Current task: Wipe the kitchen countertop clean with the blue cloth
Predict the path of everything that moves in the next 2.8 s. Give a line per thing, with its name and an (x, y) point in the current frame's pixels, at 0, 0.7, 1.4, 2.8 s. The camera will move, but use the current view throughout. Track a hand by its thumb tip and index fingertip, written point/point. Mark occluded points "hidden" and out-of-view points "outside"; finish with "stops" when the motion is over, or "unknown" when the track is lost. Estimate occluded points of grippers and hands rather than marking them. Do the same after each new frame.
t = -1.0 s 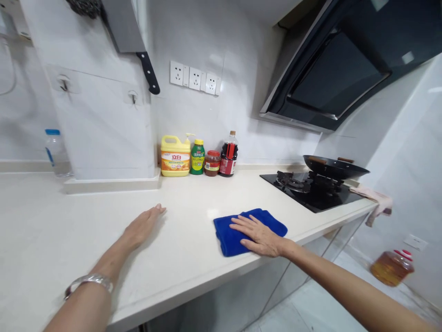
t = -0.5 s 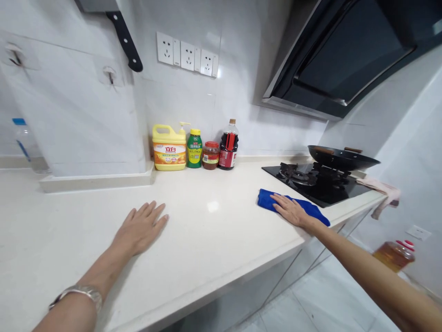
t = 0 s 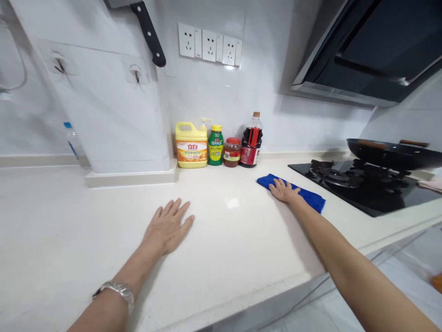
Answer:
blue cloth: (291, 192) (223, 204) (267, 239) (168, 203)
left hand: (192, 216)/(188, 203) (187, 207)/(179, 195) outside/(43, 284) outside
right hand: (271, 184)/(275, 179) (202, 212)/(203, 197) (246, 258)/(234, 234) (138, 210)/(145, 198)

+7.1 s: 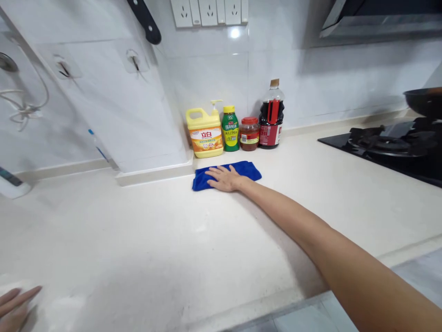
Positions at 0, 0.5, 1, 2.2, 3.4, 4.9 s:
blue cloth: (226, 175) (249, 161) (295, 166) (284, 268) (167, 253) hidden
right hand: (206, 183)/(205, 173) (231, 162)/(231, 156) (270, 164)/(272, 157) (257, 288)/(242, 247) (130, 294)/(133, 253) unknown

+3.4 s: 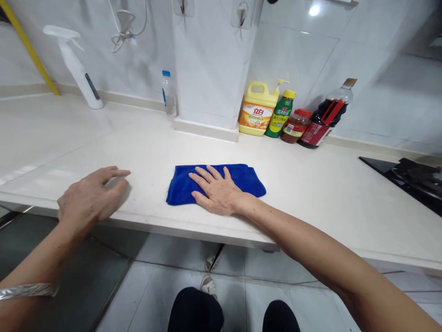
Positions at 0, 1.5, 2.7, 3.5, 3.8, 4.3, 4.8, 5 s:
blue cloth: (215, 184) hidden (245, 202) (202, 168) (214, 156) (246, 156) (285, 181) (296, 192)

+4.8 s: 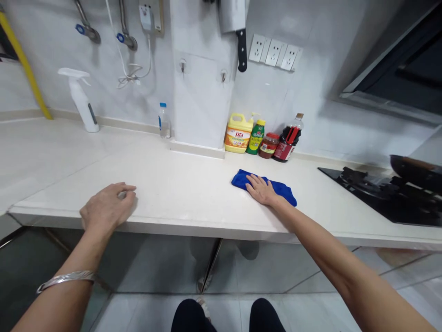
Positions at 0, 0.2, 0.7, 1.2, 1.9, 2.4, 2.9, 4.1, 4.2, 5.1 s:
blue cloth: (264, 187) (272, 194) (278, 206) (266, 188) (215, 171) (186, 183) (183, 177) (194, 167) (186, 168) (86, 177)
right hand: (246, 184)/(247, 176) (253, 194)/(251, 184) (258, 208)/(254, 195) (247, 186)/(246, 177) (196, 167)/(202, 161) (164, 191)/(166, 177) (243, 176)/(236, 176) (245, 179)/(240, 181) stops

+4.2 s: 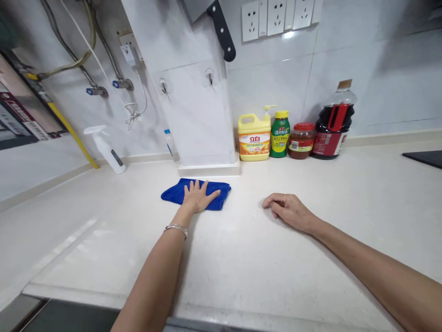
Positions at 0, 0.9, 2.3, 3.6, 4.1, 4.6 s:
blue cloth: (195, 199) (101, 230) (263, 243) hidden (149, 221) (188, 259)
right hand: (270, 207)/(263, 209) (268, 209)/(265, 212) (290, 189)/(282, 190) (280, 198)/(276, 204) (279, 197)/(274, 201) (278, 198)/(272, 200)

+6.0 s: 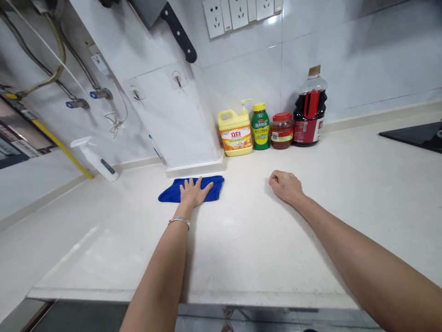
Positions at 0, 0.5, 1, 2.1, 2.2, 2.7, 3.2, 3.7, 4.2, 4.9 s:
blue cloth: (193, 189) (138, 206) (131, 234) (268, 217) (273, 217) (268, 216) (347, 224) outside outside (311, 165)
left hand: (213, 183)/(200, 177) (160, 195)/(151, 191) (157, 222)/(146, 214) unknown
right hand: (274, 180)/(270, 183) (275, 181)/(273, 183) (271, 181)/(269, 180) (262, 186)/(256, 185) (260, 189)/(254, 187) (232, 218)/(227, 202) (301, 213)/(289, 195) (409, 168)/(401, 158) (394, 147)/(398, 143) (284, 153)/(294, 149)

